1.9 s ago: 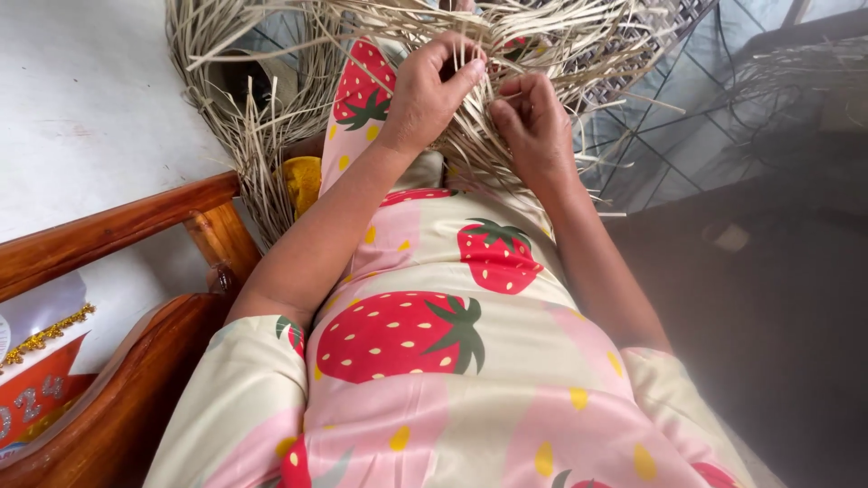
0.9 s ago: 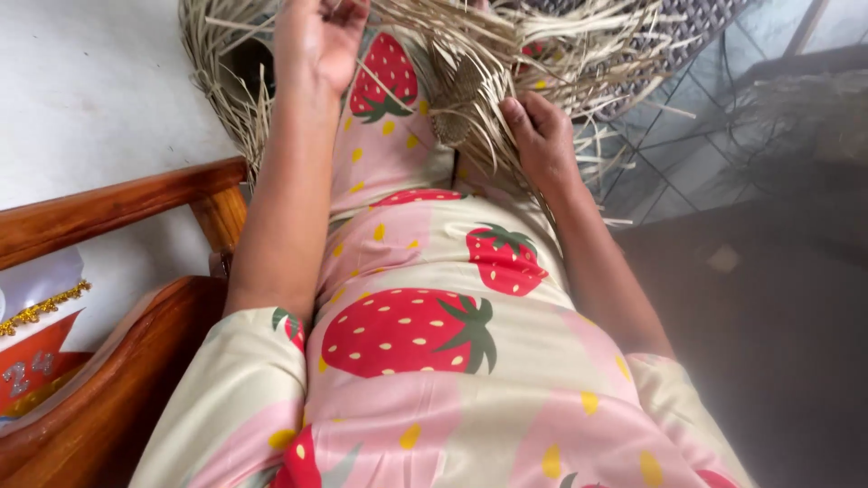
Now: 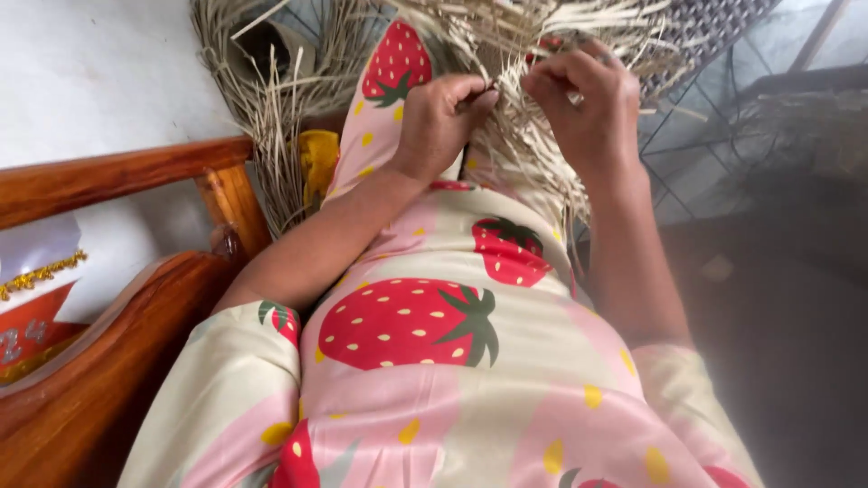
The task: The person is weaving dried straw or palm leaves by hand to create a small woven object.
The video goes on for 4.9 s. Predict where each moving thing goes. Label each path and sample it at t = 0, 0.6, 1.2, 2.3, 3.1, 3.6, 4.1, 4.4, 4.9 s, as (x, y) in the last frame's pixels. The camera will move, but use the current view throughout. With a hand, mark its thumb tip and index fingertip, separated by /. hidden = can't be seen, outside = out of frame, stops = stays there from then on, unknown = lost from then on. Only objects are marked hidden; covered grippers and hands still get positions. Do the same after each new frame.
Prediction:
partly woven straw basket: (509, 75) (507, 68) (514, 87) (521, 65) (578, 62) (647, 37) (610, 80) (655, 22) outside
left hand: (490, 101)/(486, 99) (480, 110)/(488, 97) (479, 111)/(481, 109) (316, 18)/(337, 0) (476, 54)/(473, 53) (534, 121)/(526, 103) (502, 69)/(504, 67) (518, 74)/(548, 64) (535, 73)/(540, 82)
right hand: (528, 81)/(537, 75) (511, 133)/(512, 129) (710, 76)/(842, 38) (542, 129)/(551, 117) (576, 145)/(610, 119) (702, 113)/(704, 93) (634, 168)/(648, 154) (695, 92)/(710, 71) (754, 67)/(790, 54)

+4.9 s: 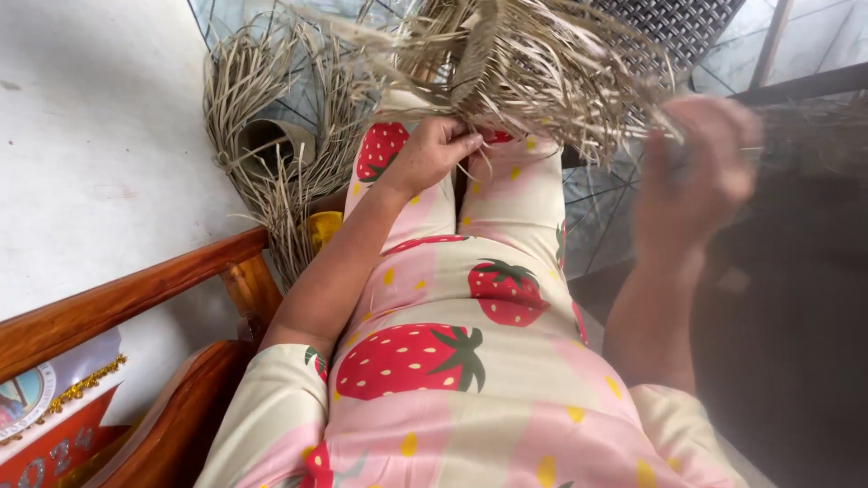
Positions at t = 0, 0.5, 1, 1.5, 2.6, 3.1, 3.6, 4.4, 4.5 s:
partly woven straw basket: (495, 68) (486, 65) (480, 73) (464, 84) (529, 31) (452, 91) (457, 108) (449, 118) (450, 116)
left hand: (476, 143)/(484, 149) (469, 147)/(472, 144) (488, 123)/(480, 140) (470, 161)/(473, 159) (451, 158)/(427, 152) (452, 133)/(444, 109) (439, 124)/(436, 132) (433, 103)/(431, 124) (410, 98)/(413, 122)
right hand: (629, 125)/(657, 110) (494, 120)/(497, 129) (527, 114)/(526, 115) (659, 76)/(680, 40) (517, 123)/(538, 118) (446, 177)/(465, 151) (425, 205)/(454, 177) (428, 210)/(456, 190) (426, 210)/(456, 188)

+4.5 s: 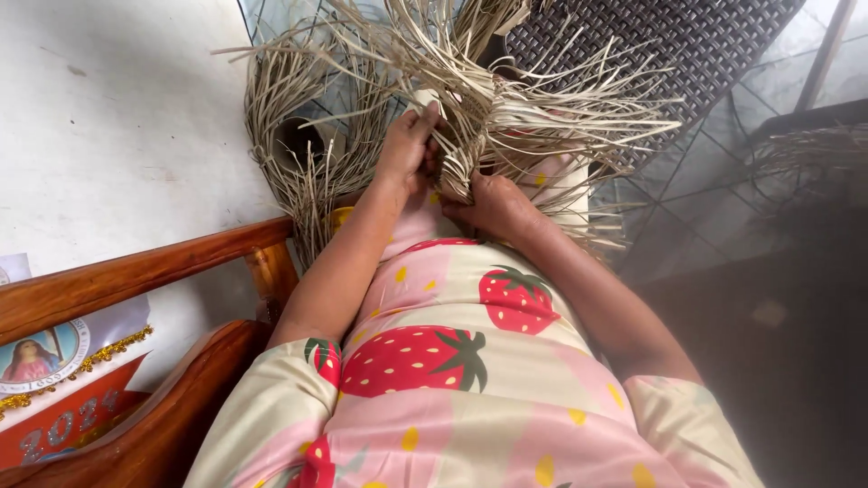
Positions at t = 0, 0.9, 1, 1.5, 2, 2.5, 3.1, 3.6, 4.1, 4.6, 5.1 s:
partly woven straw basket: (472, 125) (461, 123) (459, 122) (462, 117) (468, 116) (460, 114) (456, 124) (450, 129) (449, 134) (443, 119) (439, 121)
left hand: (434, 105)/(435, 129) (449, 135)/(438, 151) (447, 134)/(435, 149) (459, 142)/(443, 162) (469, 131)/(447, 159) (441, 130)/(437, 162) (438, 133)/(460, 125) (412, 110)/(412, 113) (299, 92)/(315, 81) (316, 152)/(288, 125) (417, 140)/(423, 125)
right hand: (444, 215)/(474, 196) (462, 206)/(477, 154) (472, 184)/(479, 160) (456, 179)/(465, 179) (484, 187)/(478, 179) (569, 177)/(565, 170) (465, 181)/(485, 191) (465, 197)/(481, 206) (465, 192)/(479, 206) (462, 177)/(479, 196) (455, 189)/(466, 202)

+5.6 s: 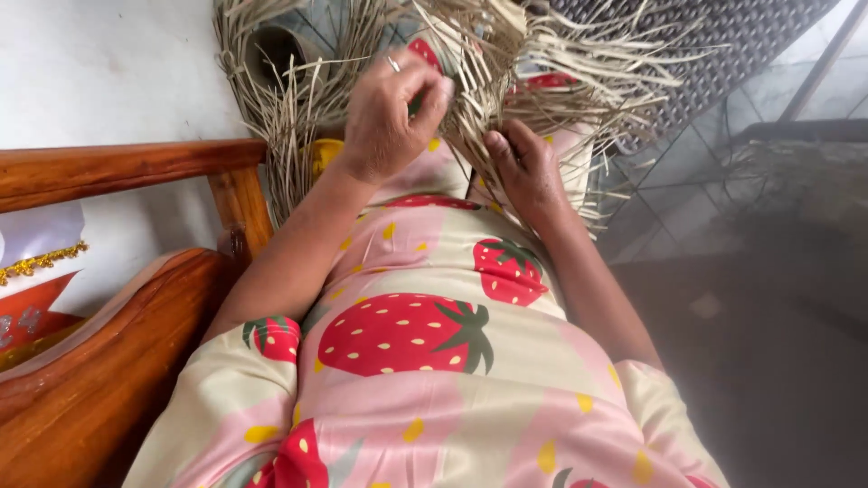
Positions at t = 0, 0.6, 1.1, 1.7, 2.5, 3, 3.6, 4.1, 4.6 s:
partly woven straw basket: (488, 79) (515, 100) (534, 86) (551, 128) (537, 132) (571, 76) (555, 73) (567, 75) (568, 79)
left hand: (442, 86)/(443, 82) (502, 116)/(507, 111) (519, 121)/(523, 116) (503, 173)/(514, 159) (469, 162)/(477, 144) (542, 85)/(549, 73) (541, 79)/(543, 68) (558, 93)/(555, 85) (558, 88)/(540, 91)
right hand: (490, 136)/(497, 151) (548, 112)/(543, 101) (562, 61)/(572, 18) (616, 14)/(606, 28) (592, 121)/(578, 129) (723, 82)/(749, 66) (546, 169)/(574, 116) (583, 87)/(577, 74) (582, 72)/(585, 67)

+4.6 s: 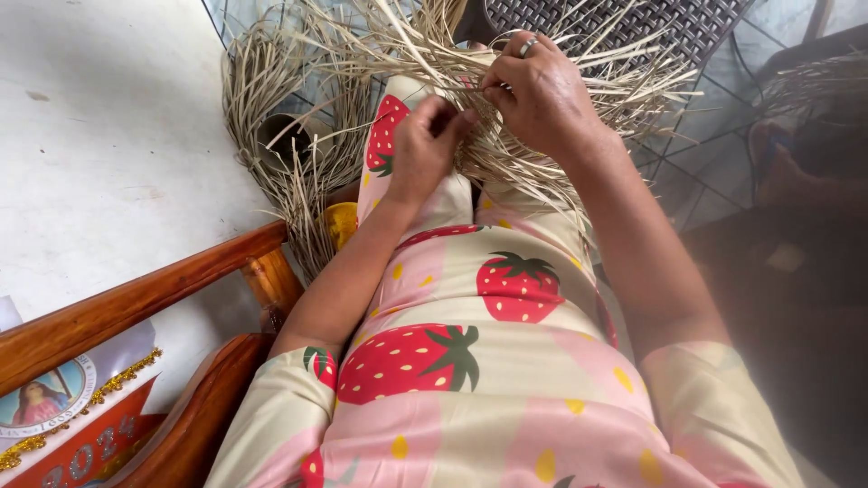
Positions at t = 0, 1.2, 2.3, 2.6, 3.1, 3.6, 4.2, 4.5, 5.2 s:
left hand: (471, 118)/(461, 124) (476, 117)/(460, 101) (438, 101)/(439, 90) (474, 109)/(473, 108) (470, 112)/(470, 106) (475, 124)/(464, 41) (470, 123)/(478, 57) (474, 115)/(471, 59) (434, 107)/(434, 101)
right hand: (495, 94)/(494, 89) (508, 85)/(512, 77) (492, 82)/(497, 78) (500, 82)/(501, 63) (489, 109)/(481, 99) (488, 120)/(479, 107) (477, 115)/(477, 109) (472, 108)/(481, 103) (485, 113)/(482, 106)

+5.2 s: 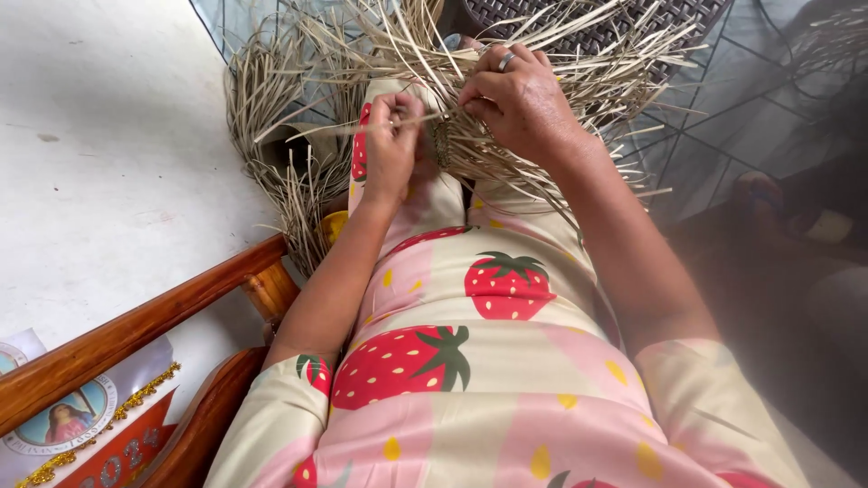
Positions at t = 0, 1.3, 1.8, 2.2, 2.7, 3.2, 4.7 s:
left hand: (423, 110)/(423, 103) (280, 68)/(286, 31) (451, 128)/(454, 133) (454, 144)/(454, 142) (453, 147)/(456, 146) (462, 155)/(461, 151) (474, 155)/(472, 160)
right hand: (473, 111)/(469, 104) (481, 113)/(478, 107) (487, 131)/(490, 126) (477, 146)/(480, 139) (499, 136)/(497, 127) (483, 129)/(487, 142) (487, 147)/(496, 158)

